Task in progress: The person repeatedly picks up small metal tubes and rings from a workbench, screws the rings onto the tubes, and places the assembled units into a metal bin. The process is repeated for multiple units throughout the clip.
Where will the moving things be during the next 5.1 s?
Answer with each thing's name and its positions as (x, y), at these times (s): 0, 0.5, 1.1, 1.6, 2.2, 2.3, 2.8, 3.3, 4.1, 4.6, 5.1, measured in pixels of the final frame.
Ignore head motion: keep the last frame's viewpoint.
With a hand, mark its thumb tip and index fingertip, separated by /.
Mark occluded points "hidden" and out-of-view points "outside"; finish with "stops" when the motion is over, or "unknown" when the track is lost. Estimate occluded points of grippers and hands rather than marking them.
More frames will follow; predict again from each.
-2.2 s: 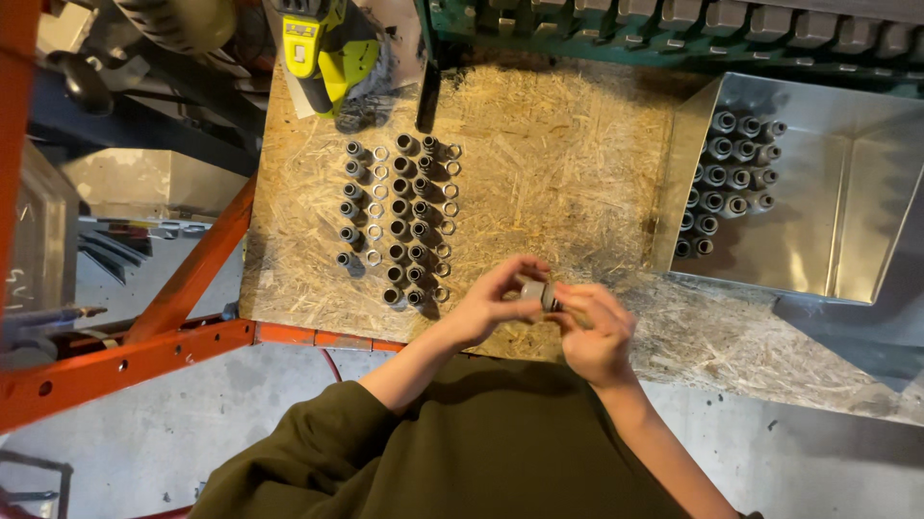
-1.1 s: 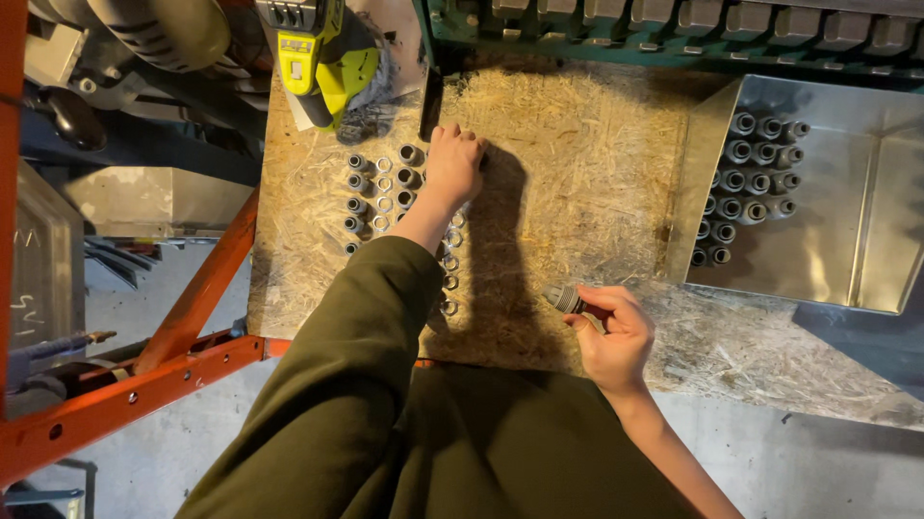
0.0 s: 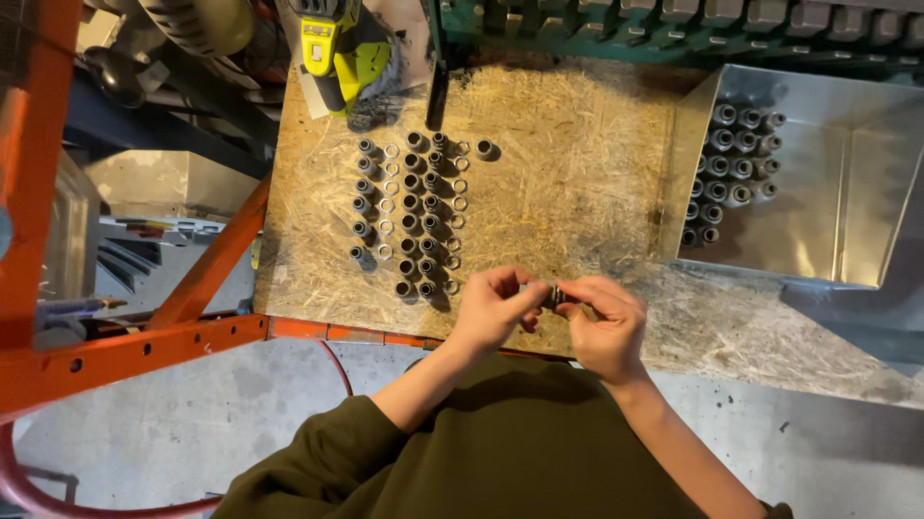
threaded metal tube fitting: (550, 296) (544, 300) (535, 297) (537, 299) (536, 298) (534, 299) (535, 298) (530, 306) (524, 285) (486, 183) (504, 159)
thin metal lock ring: (556, 296) (551, 300) (550, 299) (551, 301) (552, 301) (550, 302) (550, 302) (540, 309) (538, 228) (537, 195) (531, 167)
left hand: (547, 289)/(539, 291) (546, 288)/(533, 304) (540, 308)/(537, 284) (541, 310)/(539, 286) (539, 309)/(538, 288) (540, 311)/(538, 289) (542, 307)/(541, 288) (537, 289)/(532, 307) (521, 267)/(521, 282) (495, 197)/(486, 180) (501, 176)/(500, 158)
right hand: (551, 296)/(559, 283) (547, 305)/(556, 290) (546, 312)/(551, 295) (547, 310)/(553, 289) (545, 315)/(550, 292) (544, 314)/(548, 292) (553, 309)/(549, 308) (557, 329)/(540, 329) (565, 304)/(552, 295) (529, 205)/(533, 184) (524, 173)/(527, 152)

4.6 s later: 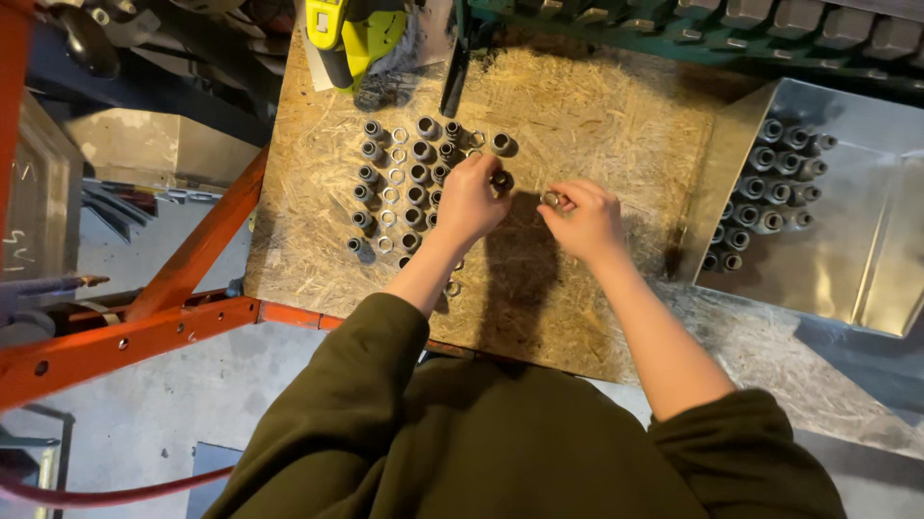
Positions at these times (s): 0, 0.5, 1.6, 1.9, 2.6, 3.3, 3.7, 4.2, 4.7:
threaded metal tube fitting: (500, 179) (522, 151) (517, 149) (517, 149) (527, 147) stops
thin metal lock ring: (553, 199) (550, 162) (535, 155) (536, 155) (542, 154) stops
left hand: (507, 195)/(500, 175) (516, 169)/(517, 149) (493, 223)/(492, 175) (492, 236)/(487, 186) (482, 256)/(476, 210) (479, 258)/(473, 212) (479, 259)/(474, 215) (479, 266)/(479, 229) (508, 288)/(515, 273)
right hand: (543, 208)/(550, 186) (541, 169)/(547, 146) (522, 171)/(527, 139) (516, 165)/(524, 136) (519, 164)/(530, 136) (536, 165)/(537, 145) (522, 165)/(529, 138) (537, 165)/(540, 146) (744, 255)/(755, 234)

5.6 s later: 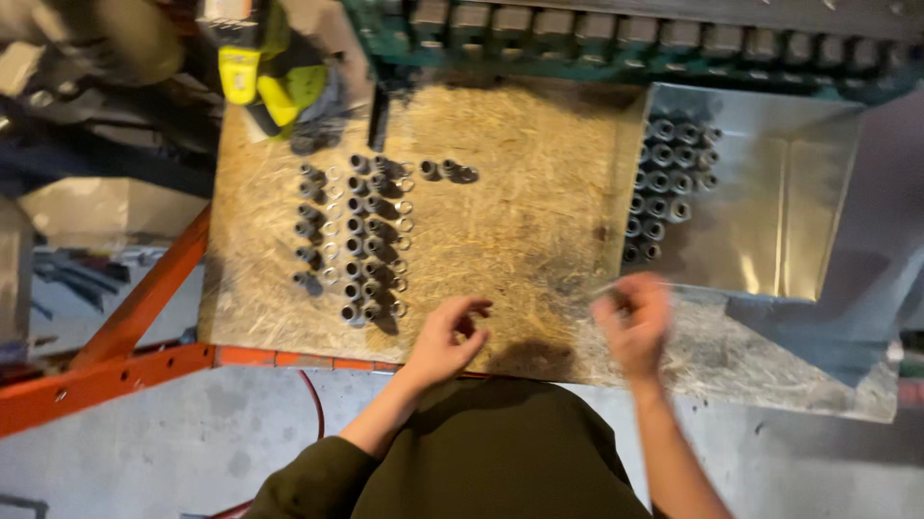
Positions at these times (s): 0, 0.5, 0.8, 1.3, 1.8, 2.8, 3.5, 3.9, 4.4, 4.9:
gray metal cap sleeve: (605, 296) (446, 337) (440, 344) (441, 343) (442, 348) (442, 341) (453, 325) (460, 306) (470, 286) (424, 192)
threaded metal tube fitting: (618, 298) (458, 334) (453, 344) (457, 344) (456, 349) (457, 340) (468, 325) (476, 306) (488, 288) (509, 275)
thin metal lock ring: hidden (471, 328) (463, 339) (466, 339) (463, 346) (462, 340) (474, 324) (482, 306) (496, 290) (520, 279)
left hand: (482, 330)/(489, 305) (456, 355)/(445, 325) (455, 358)/(442, 330) (452, 347)/(440, 341) (450, 327)/(443, 360) (455, 314)/(446, 356) (464, 301)/(452, 346) (474, 297)/(461, 304) (488, 306)/(484, 275) (427, 203)/(425, 197)
right hand: (611, 294)/(635, 278) (457, 338)/(460, 317) (458, 341)/(458, 325) (459, 345)/(464, 326) (452, 352)/(461, 334) (451, 350)/(454, 337) (464, 338)/(467, 327) (474, 312)/(483, 301) (483, 295)/(496, 282) (510, 284)/(523, 270)

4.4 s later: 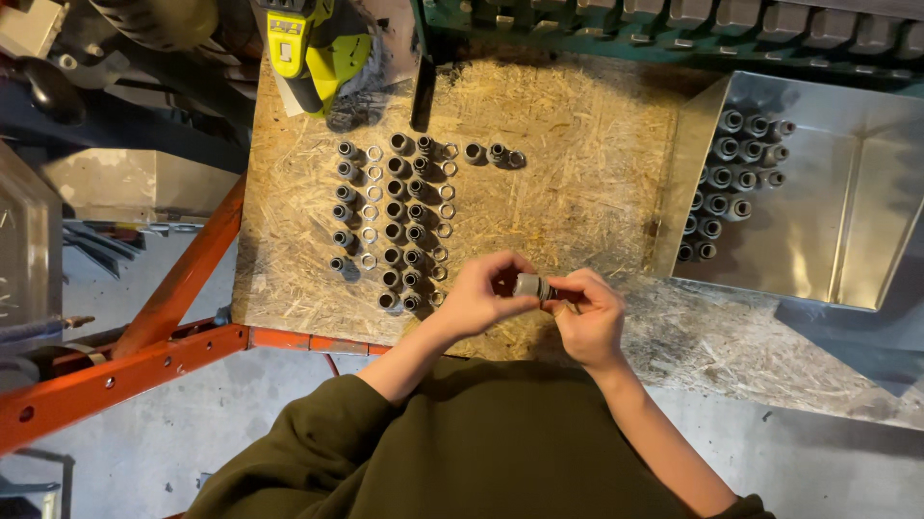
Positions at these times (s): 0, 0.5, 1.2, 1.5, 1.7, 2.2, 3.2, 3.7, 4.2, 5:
gray metal cap sleeve: (525, 285) (471, 179) stops
threaded metal tube fitting: (544, 288) (563, 275) (555, 285) (537, 286) (526, 294) (522, 312) (510, 334) stops
thin metal lock ring: (550, 290) (571, 277) (564, 288) (546, 286) (535, 294) (534, 314) (524, 339) (519, 346) stops
left hand: (541, 306)/(537, 273) (471, 191)/(469, 184) (481, 200)/(466, 172) (532, 309)/(534, 273) (520, 306)/(520, 277) (523, 326)/(522, 300) (512, 332)/(508, 325) (510, 337)/(505, 326) stops
right hand: (536, 294)/(550, 281) (560, 282)/(575, 268) (559, 295)/(571, 277) (545, 292)/(551, 271) (532, 300)/(540, 282) (533, 318)/(532, 304) (509, 354)/(519, 327) (513, 354)/(517, 333) stops

